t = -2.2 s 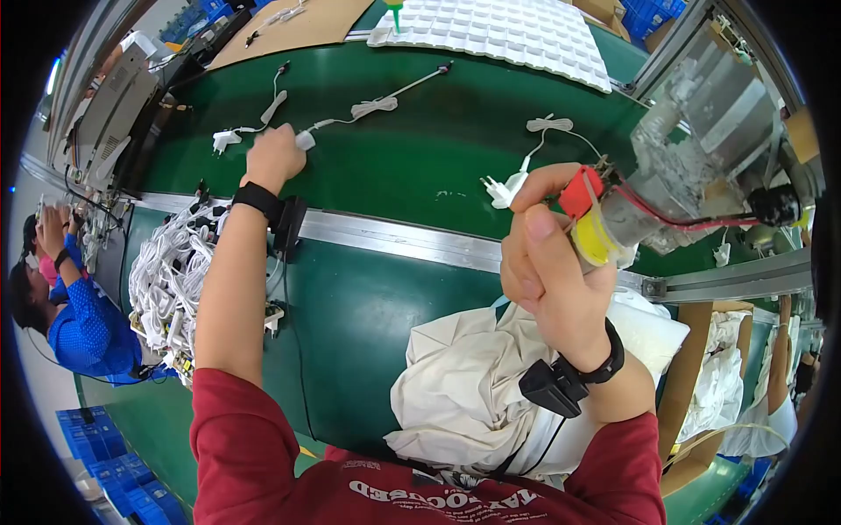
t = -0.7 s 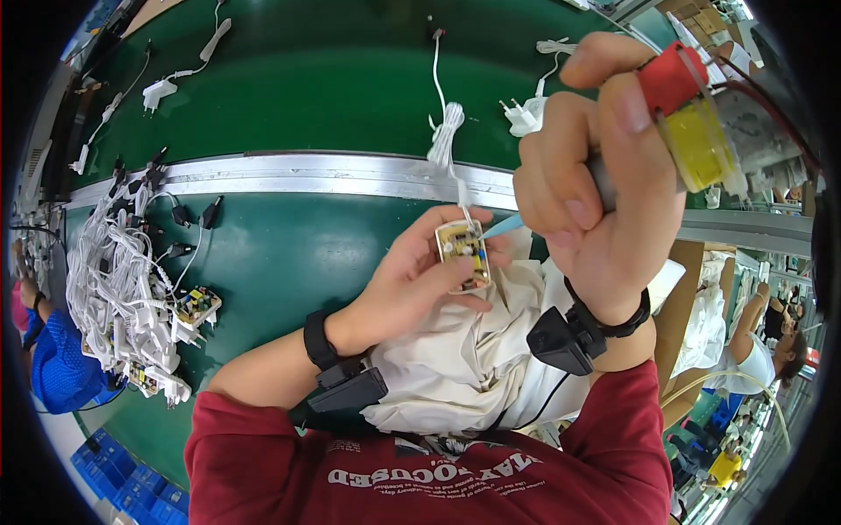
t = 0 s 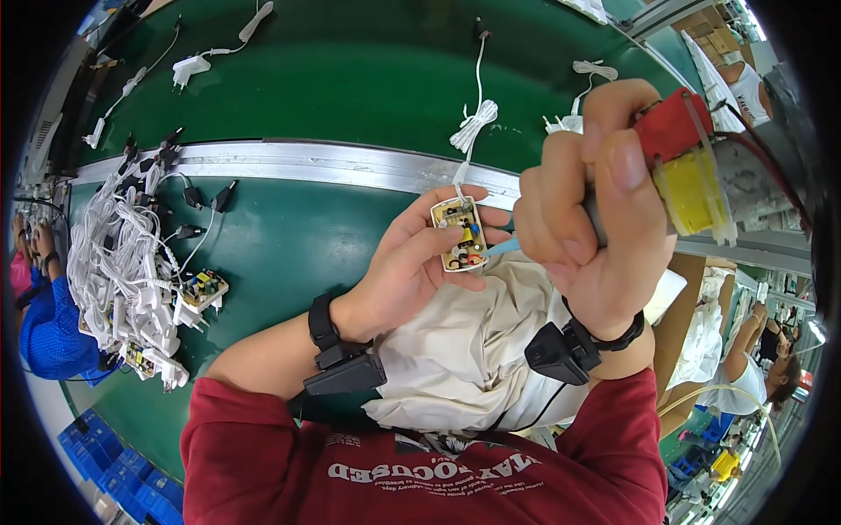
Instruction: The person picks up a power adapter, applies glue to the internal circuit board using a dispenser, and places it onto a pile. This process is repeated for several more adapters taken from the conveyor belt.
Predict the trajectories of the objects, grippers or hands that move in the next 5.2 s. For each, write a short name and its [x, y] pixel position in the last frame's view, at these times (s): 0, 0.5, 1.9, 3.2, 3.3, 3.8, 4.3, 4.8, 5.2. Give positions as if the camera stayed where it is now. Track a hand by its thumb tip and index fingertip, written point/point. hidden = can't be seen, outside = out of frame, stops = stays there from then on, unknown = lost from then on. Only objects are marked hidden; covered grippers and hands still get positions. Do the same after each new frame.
glue dispenser with red switch and blue nozzle: [689, 192] [689, 191] [707, 186] [688, 210] [685, 204] [693, 197] [668, 188] [693, 156] [693, 155]
white power adapter with cord: [459, 234] [460, 237] [479, 254] [476, 254] [477, 251] [520, 185] [516, 111] stops
white power adapter with cord: [189, 68] [189, 68] [189, 68] [189, 68] [189, 68] [189, 68] [300, 17] [455, 208] [489, 272]
left hand: [455, 228]/[480, 191] [457, 226]/[481, 192] [469, 231]/[496, 210] [451, 214]/[499, 199] [452, 211]/[497, 199] [486, 173]/[509, 156] [304, 40]/[308, 6] [448, 175]/[449, 174] [493, 277]/[511, 235]
right hand: [629, 110]/[594, 128] [617, 115]/[595, 139] [633, 118]/[587, 128] [628, 149]/[581, 149] [632, 143]/[579, 136] [639, 145]/[598, 127] [590, 132]/[571, 130] [624, 90]/[599, 90] [629, 88]/[591, 91]

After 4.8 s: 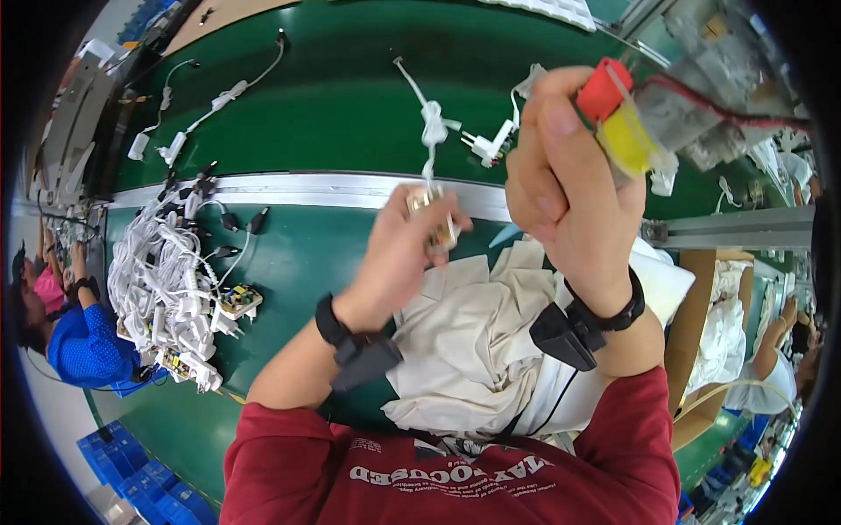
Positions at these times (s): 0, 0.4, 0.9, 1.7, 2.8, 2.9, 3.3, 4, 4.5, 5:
glue dispenser with red switch and blue nozzle: [628, 140] [625, 139] [619, 147] [617, 154] [611, 161] [614, 159] [623, 151] [618, 175] [610, 187] [604, 190]
white power adapter with cord: [432, 218] [480, 275] [468, 269] [462, 263] [467, 260] [467, 260] [469, 262] [452, 252] [452, 249] [444, 247]
left hand: [445, 195]/[449, 195] [491, 283]/[507, 245] [484, 277]/[498, 237] [473, 261]/[490, 237] [472, 255]/[492, 237] [472, 255]/[492, 237] [473, 257]/[493, 238] [459, 244]/[480, 221] [443, 231]/[489, 217] [433, 223]/[489, 213]
right hand: [549, 99]/[534, 104] [555, 96]/[529, 106] [550, 113]/[536, 129] [546, 105]/[527, 119] [540, 118]/[529, 131] unknown

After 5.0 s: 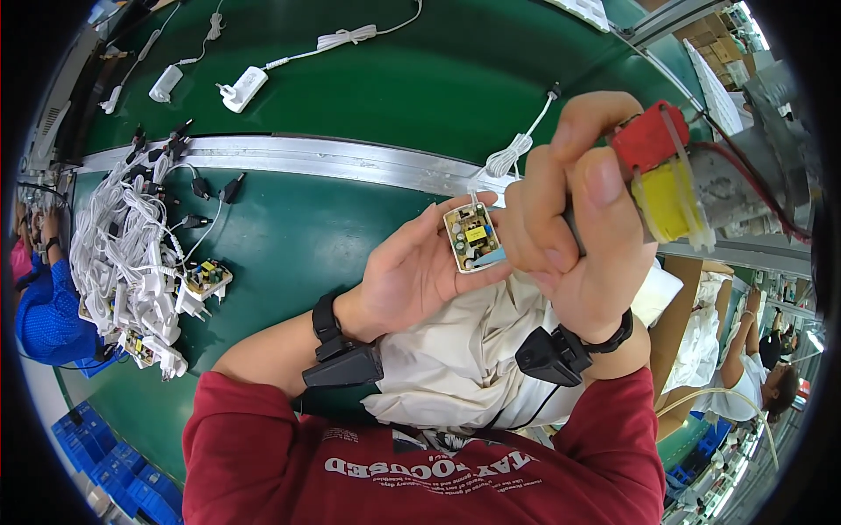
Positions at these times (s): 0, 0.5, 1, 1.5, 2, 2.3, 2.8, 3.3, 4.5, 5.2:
glue dispenser with red switch and blue nozzle: [670, 201] [681, 180] [668, 171] [691, 139] [690, 164] [697, 162] [689, 178] [678, 201] [671, 177] [685, 134]
white power adapter with cord: [474, 238] [529, 138] [513, 116] stops
white power adapter with cord: [243, 89] [243, 89] [272, 75] [486, 265] [484, 263] [473, 251] [456, 233] [465, 237] [564, 149] [564, 149]
white power adapter with cord: [166, 84] [166, 84] [166, 84] [166, 84] [166, 84] [166, 84] [166, 84] [166, 84] [268, 55] [474, 237]
left hand: [434, 202]/[494, 198] [500, 154]/[510, 126] [280, 87]/[262, 59] [479, 246]/[496, 221] [489, 275]/[508, 223] [485, 267]/[500, 221] [459, 232]/[481, 194] [454, 223]/[490, 195] [267, 75]/[252, 63] [480, 236]/[481, 211]
right hand: [604, 149]/[569, 141] [625, 123]/[589, 109] [601, 111]/[573, 104] [632, 72]/[595, 72] [625, 101]/[593, 113] [634, 80]/[587, 101] [664, 116]/[600, 138] [652, 125]/[567, 115] [607, 119]/[567, 116] [651, 80]/[581, 76]

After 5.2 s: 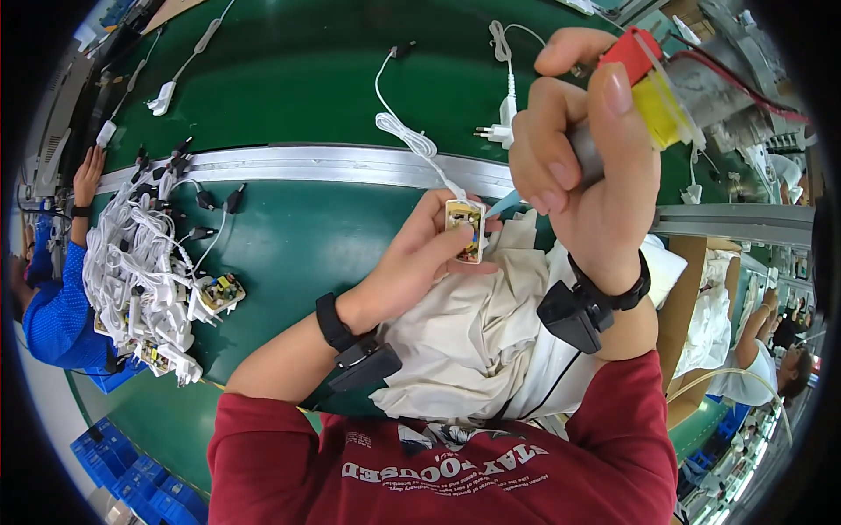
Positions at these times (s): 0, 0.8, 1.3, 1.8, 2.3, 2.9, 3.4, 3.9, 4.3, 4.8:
glue dispenser with red switch and blue nozzle: [660, 109] [653, 128] [637, 118] [619, 135] [621, 152] [665, 156] [653, 148] [621, 165] [608, 155] [629, 169]
white power adapter with cord: [464, 231] [440, 206] [429, 201] [418, 198] [426, 202] [456, 194] [419, 147] stops
white power adapter with cord: [219, 294] [219, 294] [219, 294] [219, 294] [219, 294] [219, 294] [219, 288] [219, 282] hidden [68, 119]
left hand: [476, 231]/[477, 207] [475, 261]/[491, 218] [465, 237]/[476, 202] [451, 215]/[467, 186] [437, 207]/[479, 186] [482, 191]/[493, 163] [289, 201]/[257, 172] [227, 290]/[199, 274] unknown
right hand: [616, 57]/[550, 63] [621, 92]/[569, 116] [627, 69]/[572, 100] [628, 82]/[540, 74] [618, 107]/[520, 78] [649, 118]/[557, 88] [619, 87]/[536, 91] [562, 109]/[505, 122] [552, 104]/[499, 118] [565, 113]/[516, 124]

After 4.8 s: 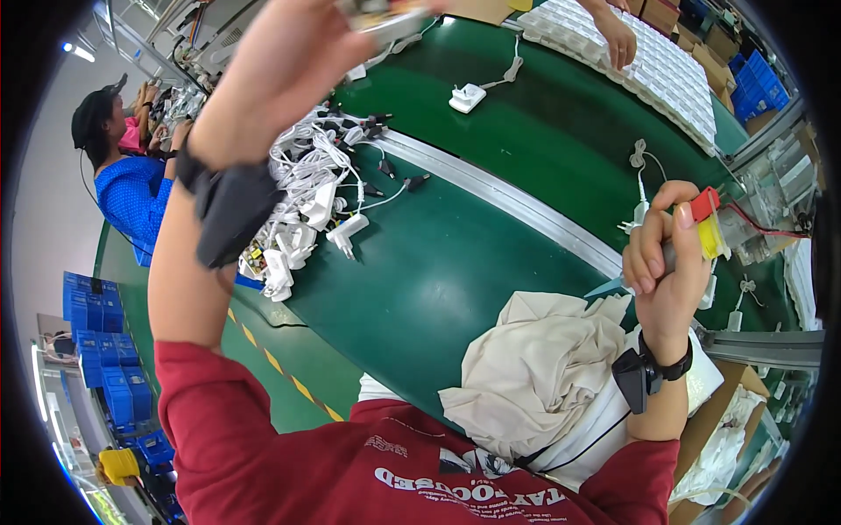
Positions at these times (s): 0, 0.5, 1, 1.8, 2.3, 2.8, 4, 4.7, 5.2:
glue dispenser with red switch and blue nozzle: [710, 236] [716, 229] [710, 227] [707, 231] [701, 222] [687, 225] [715, 234] [714, 222] [709, 217]
white power adapter with cord: [388, 16] [569, 274] [573, 305] [569, 280] [571, 285] [574, 290] [734, 294] stops
white power adapter with cord: [467, 97] [467, 97] [467, 97] [467, 97] [467, 97] [467, 97] [583, 157] [586, 282] [583, 278]
left hand: outside [573, 269]/[585, 254] [581, 314]/[599, 289] [573, 279]/[593, 258] [575, 275]/[595, 259] [573, 274]/[598, 261] [576, 167]/[569, 152] [578, 315]/[597, 287] [577, 310]/[596, 285]
right hand: [684, 197]/[658, 200] [687, 189]/[674, 199] [689, 186]/[668, 202] [689, 193]/[659, 210] [680, 180]/[648, 192] [668, 173]/[631, 181] [686, 190]/[669, 190] [699, 170]/[666, 182] [703, 180]/[666, 198]

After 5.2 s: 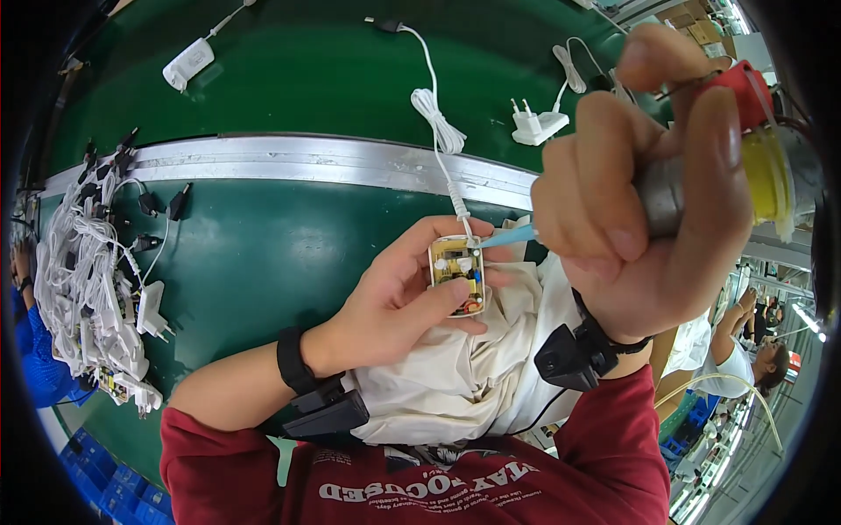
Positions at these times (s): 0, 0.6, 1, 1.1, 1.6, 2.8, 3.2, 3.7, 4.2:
glue dispenser with red switch and blue nozzle: [766, 180] [767, 220] [749, 237] [744, 245] [737, 248] [758, 204] [738, 188] [749, 174] [758, 159]
white power adapter with cord: [456, 276] [399, 255] [403, 251] [401, 255] [410, 260] [472, 85] [516, 87] stops
white power adapter with cord: [188, 63] [188, 63] [188, 63] [188, 63] [188, 63] [188, 63] [294, 37] [445, 261] [461, 272]
left hand: [467, 284]/[485, 229] [436, 246]/[457, 196] [432, 244]/[465, 196] [431, 246]/[468, 197] [434, 242]/[479, 200] [457, 108]/[461, 74] [298, 55]/[281, 36] [440, 217]/[442, 197] [468, 285]/[489, 229]
right hand: [731, 69]/[635, 100] [742, 112]/[633, 126] [735, 107]/[601, 121] [735, 109]/[599, 122] [707, 66]/[555, 78] [723, 95]/[620, 78] [687, 81]/[611, 74] unknown

